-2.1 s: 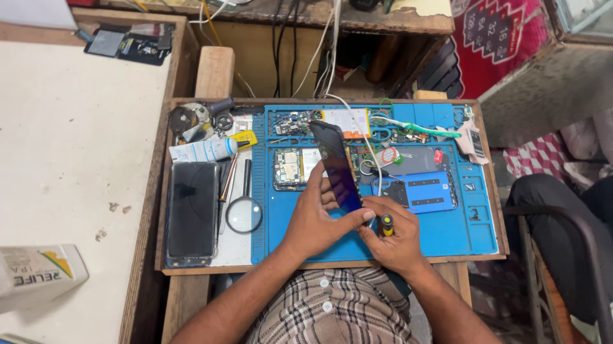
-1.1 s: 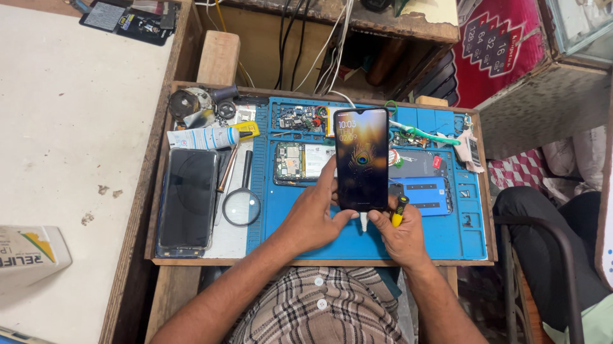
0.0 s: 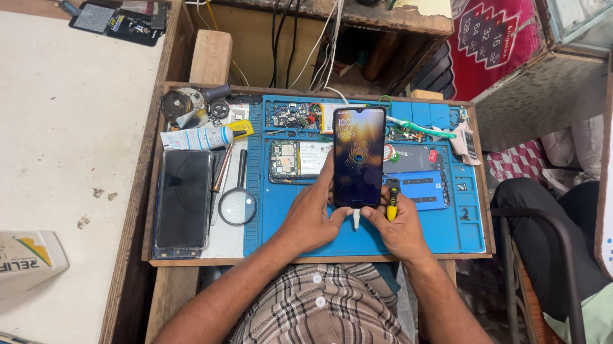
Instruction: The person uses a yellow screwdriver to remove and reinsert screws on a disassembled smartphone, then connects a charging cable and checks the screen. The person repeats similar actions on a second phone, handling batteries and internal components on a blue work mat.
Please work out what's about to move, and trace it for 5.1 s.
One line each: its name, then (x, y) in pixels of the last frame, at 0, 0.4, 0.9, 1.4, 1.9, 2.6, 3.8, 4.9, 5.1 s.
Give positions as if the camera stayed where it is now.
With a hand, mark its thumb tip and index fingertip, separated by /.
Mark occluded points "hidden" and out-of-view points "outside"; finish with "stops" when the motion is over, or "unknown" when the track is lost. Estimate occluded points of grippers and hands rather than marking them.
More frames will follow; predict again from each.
black smartphone with exposed battery: (358, 158) (357, 157) (358, 157) (359, 160) (356, 161) (356, 160) (352, 153) (347, 146) (354, 146)

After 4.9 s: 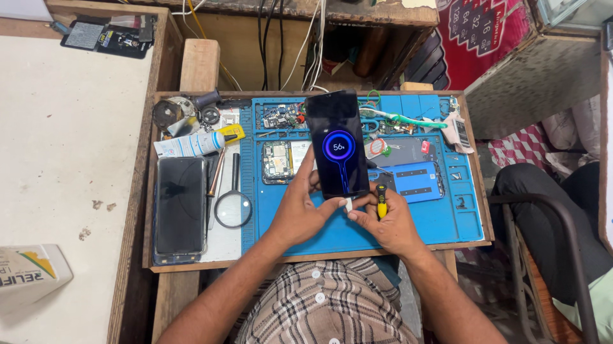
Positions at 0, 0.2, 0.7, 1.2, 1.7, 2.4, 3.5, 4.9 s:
black smartphone with exposed battery: (338, 145) (346, 145) (356, 152) (339, 159) (341, 158) (340, 159) (338, 163) (333, 159)
yellow and black screwdriver: (381, 204) (384, 203) (389, 202) (390, 202) (393, 199) (393, 201) (391, 202) (397, 207)
white charging cable: (320, 88) (320, 87) (326, 91) (325, 91) (327, 92) (328, 93) (328, 94) (332, 101)
left hand: (343, 202)/(314, 138) (342, 204)/(321, 142) (348, 206)/(333, 159) (346, 213)/(331, 165) (349, 213)/(336, 169) (348, 207)/(333, 178) (346, 206)/(334, 178) (341, 205)/(333, 175)
right hand: (350, 214)/(354, 193) (352, 212)/(353, 190) (363, 206)/(359, 185) (364, 206)/(360, 182) (367, 204)/(362, 182) (367, 205)/(363, 182) (366, 208)/(360, 186) (370, 203)/(372, 177)

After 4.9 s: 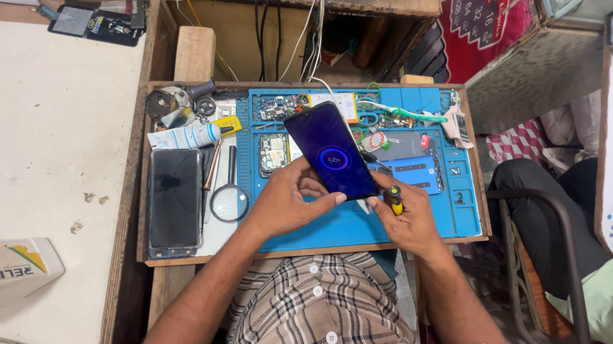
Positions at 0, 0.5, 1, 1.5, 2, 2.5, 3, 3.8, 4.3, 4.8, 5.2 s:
black smartphone with exposed battery: (331, 153) (327, 157) (323, 154) (314, 143) (315, 144) (330, 145) (334, 147) (343, 152) (333, 159) (326, 163) (323, 155)
yellow and black screwdriver: (396, 202) (396, 214) (399, 206) (400, 175) (403, 169) (415, 169) (420, 169) (428, 172) (411, 174) (396, 183) (396, 173)
white charging cable: (331, 93) (333, 116) (319, 104) (309, 100) (313, 102) (307, 93) (346, 112) (354, 109) (356, 104) (352, 101) (348, 101)
left hand: (340, 199)/(331, 169) (344, 203)/(334, 167) (340, 204)/(328, 163) (337, 195)/(322, 156) (336, 196)/(324, 156) (342, 200)/(332, 152) (194, 199)/(139, 163) (323, 266)/(318, 226) (349, 251)/(320, 175) (352, 213)/(310, 154) (351, 205)/(316, 162)
right hand: (369, 197)/(371, 171) (370, 199)/(372, 175) (370, 196)/(368, 171) (376, 175)/(366, 145) (380, 173)/(365, 142) (378, 173)/(376, 150) (381, 166)/(386, 149) (386, 165)/(388, 153) (373, 169)/(374, 152) (365, 171)/(361, 154) (364, 167)/(364, 147)

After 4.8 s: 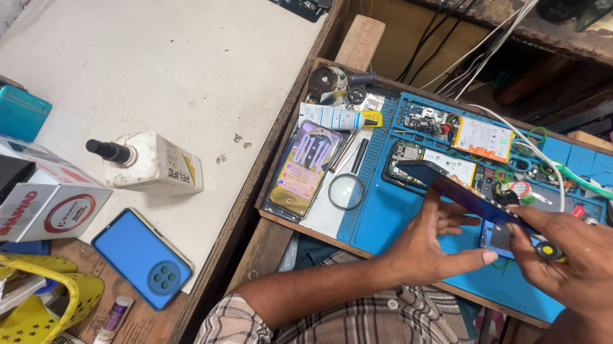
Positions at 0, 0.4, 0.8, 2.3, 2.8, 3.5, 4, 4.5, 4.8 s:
black smartphone with exposed battery: (465, 197) (465, 187) (482, 178) (462, 173) (464, 174) (460, 178) stops
yellow and black screwdriver: (551, 252) (556, 241) (573, 232) (532, 212) (535, 216) (529, 218) stops
white charging cable: (532, 145) (527, 144) (520, 142) (490, 121) (497, 122) (508, 135) (514, 142) stops
left hand: (488, 261)/(451, 180) (488, 252)/(457, 192) (496, 248)/(477, 188) (462, 235)/(449, 177) (462, 237)/(449, 180) (460, 237)/(440, 172) (460, 237)/(445, 176) (458, 234)/(444, 178) (458, 234)/(443, 174)
right hand: (510, 223)/(517, 204) (512, 219)/(524, 198) (528, 214)/(540, 194) (496, 213)/(501, 190) (494, 220)/(505, 193) (490, 226)/(505, 189) stops

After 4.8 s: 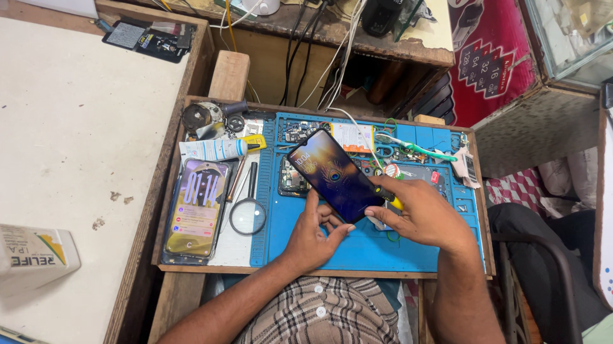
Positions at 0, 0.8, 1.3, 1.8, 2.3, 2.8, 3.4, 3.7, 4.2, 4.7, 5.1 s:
right hand: (367, 215)/(370, 180) (367, 214)/(369, 179) (366, 215)/(366, 180) (365, 215)/(367, 179) (366, 215)/(369, 179) (370, 206)/(370, 179) (374, 200)/(365, 179) (371, 200)/(364, 180) stops

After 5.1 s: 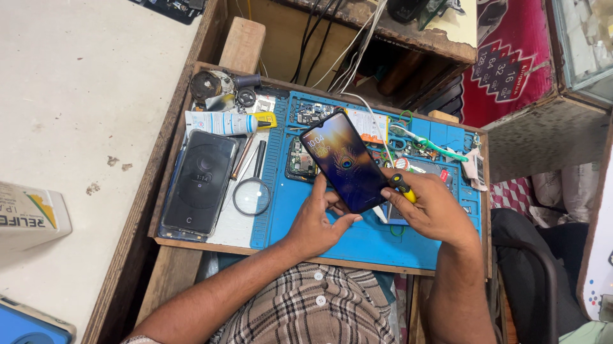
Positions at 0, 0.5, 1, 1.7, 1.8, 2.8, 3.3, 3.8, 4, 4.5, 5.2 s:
black smartphone with exposed battery: (346, 163) (346, 162) (347, 161) (336, 202) (334, 204) (332, 220) (332, 216) (338, 216) (335, 223) (332, 222) (323, 223)
yellow and black screwdriver: (405, 190) (405, 189) (407, 188) (386, 256) (377, 255) (362, 259) (364, 256) (425, 239) (423, 235) (433, 233) (470, 237)
white charging cable: (379, 130) (379, 130) (379, 129) (429, 142) (432, 143) (425, 152) (426, 149) (427, 149) (416, 157) (411, 164) (409, 158)
left hand: (359, 218)/(331, 162) (358, 219)/(328, 163) (358, 219)/(326, 162) (316, 234)/(320, 168) (314, 234)/(308, 169) (319, 254)/(302, 197) (332, 250)/(327, 194) (331, 243)/(334, 193) (326, 252)/(335, 202) (322, 252)/(335, 202) (336, 259)/(346, 211)
right hand: (382, 192)/(375, 171) (385, 193)/(380, 174) (385, 192)/(381, 172) (379, 226)/(378, 220) (373, 231)/(372, 222) (372, 250)/(360, 231) (373, 250)/(359, 230) (407, 234)/(414, 220) (417, 231)/(418, 222) (423, 227)/(427, 217) (475, 239)/(467, 234)

